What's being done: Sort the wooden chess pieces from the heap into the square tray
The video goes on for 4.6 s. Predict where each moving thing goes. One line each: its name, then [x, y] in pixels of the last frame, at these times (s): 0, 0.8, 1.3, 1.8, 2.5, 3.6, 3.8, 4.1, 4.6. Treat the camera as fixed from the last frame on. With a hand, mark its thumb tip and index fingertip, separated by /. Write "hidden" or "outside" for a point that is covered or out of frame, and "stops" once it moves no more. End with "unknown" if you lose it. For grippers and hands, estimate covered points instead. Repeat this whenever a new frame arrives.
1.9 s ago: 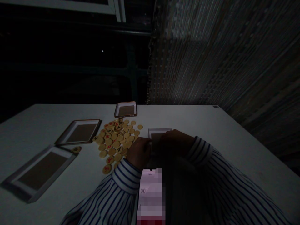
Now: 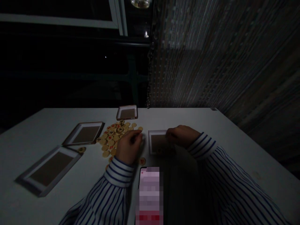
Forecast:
left hand: [142, 135]/[141, 132] [104, 130]/[104, 129] [110, 141]/[113, 138] [110, 142]/[114, 140] [112, 144]/[116, 141] [117, 151]/[119, 143] [119, 153]/[121, 144] [119, 153]/[121, 146] [122, 160]/[126, 152]
right hand: [169, 137]/[168, 137] [160, 137]/[157, 136] [141, 148]/[139, 145] [125, 155]/[126, 153] [124, 157]/[126, 155] [124, 146]/[122, 145] [123, 148]/[121, 147] [121, 150]/[121, 148] [128, 143]/[128, 144]

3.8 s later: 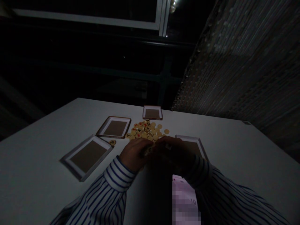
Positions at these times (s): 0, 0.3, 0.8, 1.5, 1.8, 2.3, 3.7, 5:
left hand: [151, 154]/[153, 145] [152, 154]/[154, 147] [154, 162]/[158, 154] [156, 167]/[160, 158] [155, 168]/[160, 160] [151, 152]/[153, 147] [153, 146]/[154, 142] [156, 145]/[155, 143]
right hand: [159, 149]/[156, 148] [158, 152]/[157, 150] [162, 145]/[162, 147] [165, 146]/[163, 145] [165, 147]/[163, 146] [162, 152]/[164, 149] [160, 146]/[158, 145] [161, 148]/[158, 145]

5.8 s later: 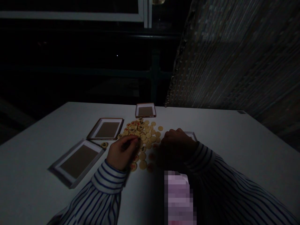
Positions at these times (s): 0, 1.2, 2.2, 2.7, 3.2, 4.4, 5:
right hand: [165, 148]/[166, 146] [157, 161]/[160, 158] [164, 161]/[157, 155] unknown

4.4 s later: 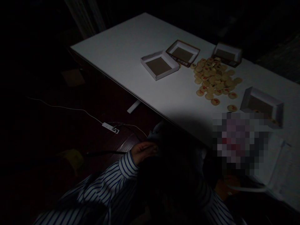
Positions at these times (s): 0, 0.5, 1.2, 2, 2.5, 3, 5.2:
round wooden chess piece with dark character: hidden hidden [234, 129] outside outside [290, 85] hidden
left hand: [155, 149]/[156, 146] [162, 141]/[163, 140] [232, 121]/[228, 117] outside outside outside/[288, 81] [252, 105]/[262, 99]

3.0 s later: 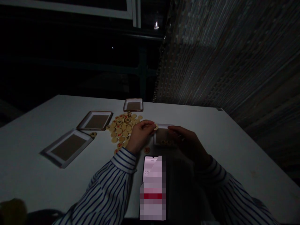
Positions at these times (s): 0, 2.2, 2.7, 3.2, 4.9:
left hand: [157, 125]/[155, 124] [153, 142]/[156, 135] [154, 142]/[157, 139] [154, 142]/[156, 139] [154, 142]/[156, 136]
right hand: [172, 134]/[167, 129] [160, 139]/[159, 138] [159, 140]/[159, 140] [160, 141]/[158, 142] [165, 141]/[165, 139]

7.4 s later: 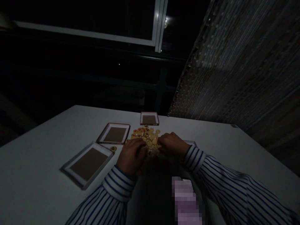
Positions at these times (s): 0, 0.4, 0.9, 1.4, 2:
round wooden chess piece with red character: hidden [150, 144] [145, 146] [129, 160] hidden
left hand: [146, 149]/[147, 144] [148, 149]/[149, 142] [146, 149]/[146, 143] [130, 160]/[128, 161] [132, 158]/[133, 153]
right hand: [160, 148]/[161, 145] [155, 144]/[155, 145] [147, 143]/[147, 145] [152, 146]/[151, 146] [148, 150]/[147, 148]

